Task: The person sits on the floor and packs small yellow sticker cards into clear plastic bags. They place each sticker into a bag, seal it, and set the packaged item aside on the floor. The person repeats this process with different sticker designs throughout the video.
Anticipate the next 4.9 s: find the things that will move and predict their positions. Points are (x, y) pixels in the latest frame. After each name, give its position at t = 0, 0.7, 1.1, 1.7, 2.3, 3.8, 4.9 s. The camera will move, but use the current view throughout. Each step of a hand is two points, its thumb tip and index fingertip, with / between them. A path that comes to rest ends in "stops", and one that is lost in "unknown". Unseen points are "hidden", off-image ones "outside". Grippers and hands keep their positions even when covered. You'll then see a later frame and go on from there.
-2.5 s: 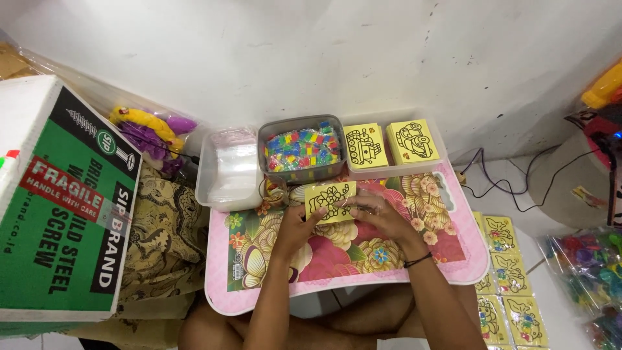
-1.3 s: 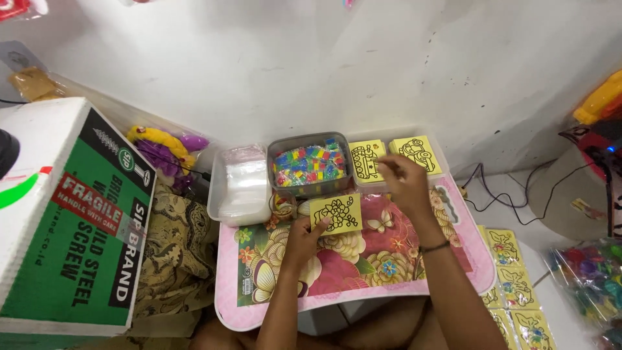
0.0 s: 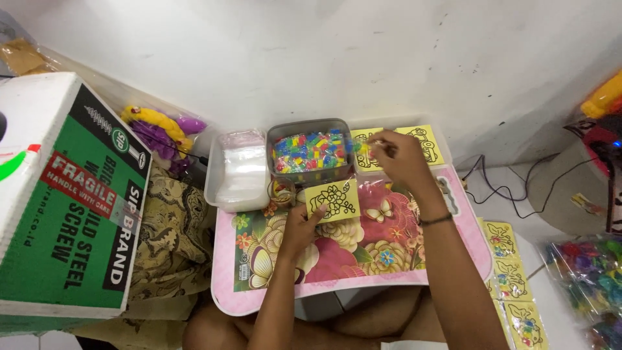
small multicolored sachet strip: (354, 143) (372, 194) (341, 196) (336, 206) (330, 203) (321, 199) (321, 200)
left hand: (328, 206)/(324, 221) (330, 207)/(325, 223) (328, 209)/(323, 224) (331, 211)/(327, 228) (330, 212)/(334, 223) (325, 200)/(327, 194) (334, 205)/(327, 195)
right hand: (373, 151)/(368, 143) (391, 192)/(384, 185) (357, 194)/(362, 186) (356, 207)/(355, 199) (349, 208)/(353, 210) (367, 197)/(370, 191) (354, 201)/(350, 198)

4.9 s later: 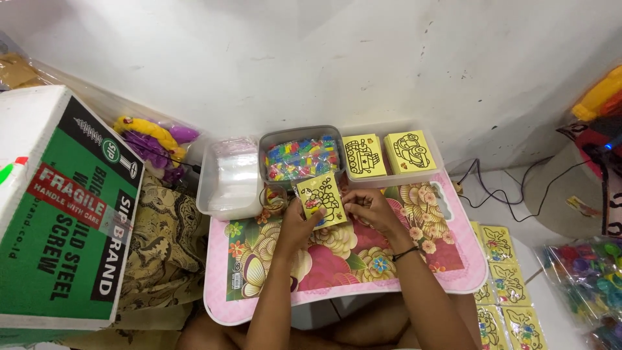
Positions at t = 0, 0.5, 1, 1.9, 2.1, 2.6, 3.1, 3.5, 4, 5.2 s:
right hand: (345, 207)/(342, 204) (343, 212)/(341, 203) (340, 213)/(339, 207) (337, 218)/(336, 204) (340, 219)/(335, 204) (339, 220)/(336, 205) (344, 221)/(334, 199) (339, 220)/(334, 200) (341, 214)/(336, 199) (341, 217)/(337, 191)

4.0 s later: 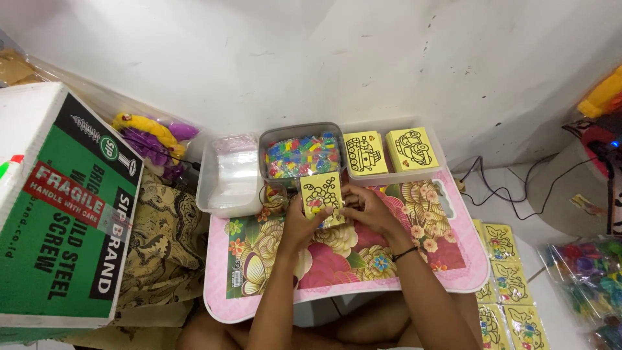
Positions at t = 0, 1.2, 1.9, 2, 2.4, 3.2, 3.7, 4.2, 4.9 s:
yellow picture card in clear plastic bag: (323, 199) (322, 199) (322, 197) (322, 198) (327, 201) (325, 201) (330, 196) (331, 199) (335, 208)
small multicolored sachet strip: (317, 206) (317, 210) (316, 208) (317, 208) (321, 212) (318, 209) (323, 206) (326, 213) (329, 223)
left hand: (333, 209)/(322, 198) (323, 208)/(320, 198) (322, 207)/(316, 194) (322, 207)/(317, 194) (326, 211)/(324, 195) (333, 218)/(325, 199) (325, 204)/(320, 187) (318, 199)/(320, 191) (313, 196)/(317, 192)
right hand: (341, 212)/(336, 197) (341, 215)/(338, 189) (342, 207)/(341, 201) (342, 206)/(342, 200) (343, 207)/(343, 205) (338, 204)/(343, 205) (348, 198)/(350, 197) (346, 199)/(350, 197) (345, 196)/(343, 196)

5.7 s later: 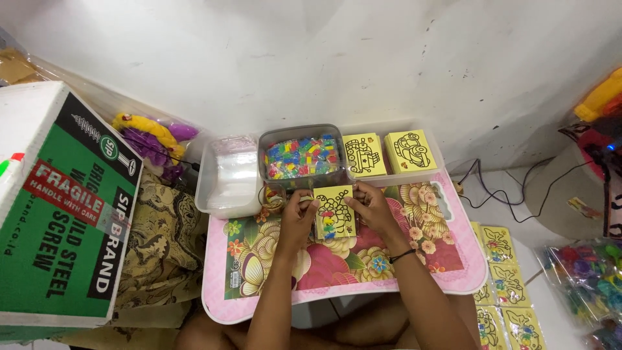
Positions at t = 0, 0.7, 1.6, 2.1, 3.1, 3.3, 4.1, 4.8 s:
left hand: (315, 197)/(317, 195) (312, 199)/(314, 184) (310, 194)/(317, 194) (311, 194)/(318, 198) (308, 193)/(317, 202) (309, 193)/(319, 194) (319, 202)/(324, 208) (318, 200)/(319, 209)
right hand: (344, 197)/(346, 196) (345, 197)/(357, 175) (346, 198)/(345, 185) (354, 192)/(348, 192) (350, 189)/(349, 191) (353, 186)/(349, 190) (354, 185)/(349, 191) (349, 192)/(351, 196)

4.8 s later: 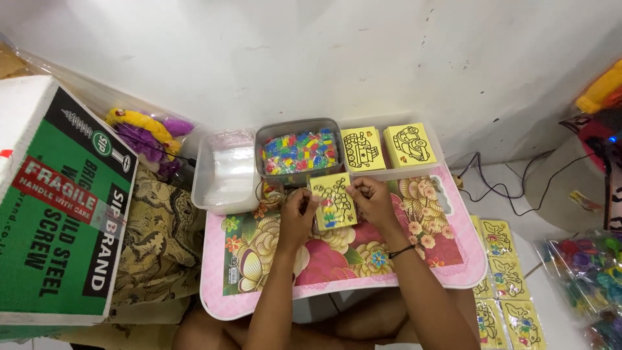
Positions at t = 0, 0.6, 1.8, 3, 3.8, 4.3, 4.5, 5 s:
yellow picture card in clear plastic bag: (332, 201) (335, 198) (335, 195) (339, 197) (492, 184) (546, 221) (530, 229) (493, 254)
small multicolored sachet strip: (328, 213) (329, 208) (328, 206) (334, 208) (480, 197) (535, 228) (519, 237) (490, 263)
left hand: (317, 195)/(318, 203) (317, 196)/(316, 205) (319, 193)/(318, 202) (318, 195)/(322, 206) (317, 193)/(318, 201) (315, 193)/(316, 199) (310, 195)/(310, 202) (292, 194)/(292, 200)
right hand: (348, 186)/(350, 191) (352, 184)/(354, 191) (357, 180)/(355, 190) (356, 179)/(354, 187) (536, 179)/(526, 177) (585, 217)/(577, 220) (565, 224)/(559, 227) (521, 244)/(518, 250)

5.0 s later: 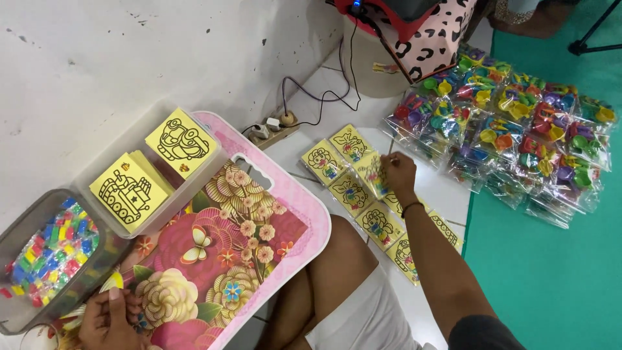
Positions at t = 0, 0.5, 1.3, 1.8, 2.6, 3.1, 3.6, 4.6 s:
yellow picture card in clear plastic bag: (373, 175) (365, 193) (362, 196) (363, 196) (361, 192) (367, 197) stops
small multicolored sachet strip: (376, 184) hidden hidden hidden hidden (370, 208) stops
left hand: (112, 290)/(120, 293) (136, 272)/(145, 276) (142, 272)/(149, 277) (143, 272)/(151, 277) (147, 274)/(152, 278) (146, 274)/(153, 279) (148, 279)/(152, 284) (149, 279)/(154, 284)
right hand: (383, 157)/(385, 162) (373, 177)/(375, 180) (354, 195)/(361, 182) (354, 201)/(360, 186) (350, 202)/(363, 180) (364, 185)/(375, 165) (362, 155)/(368, 135) (361, 155)/(358, 132)

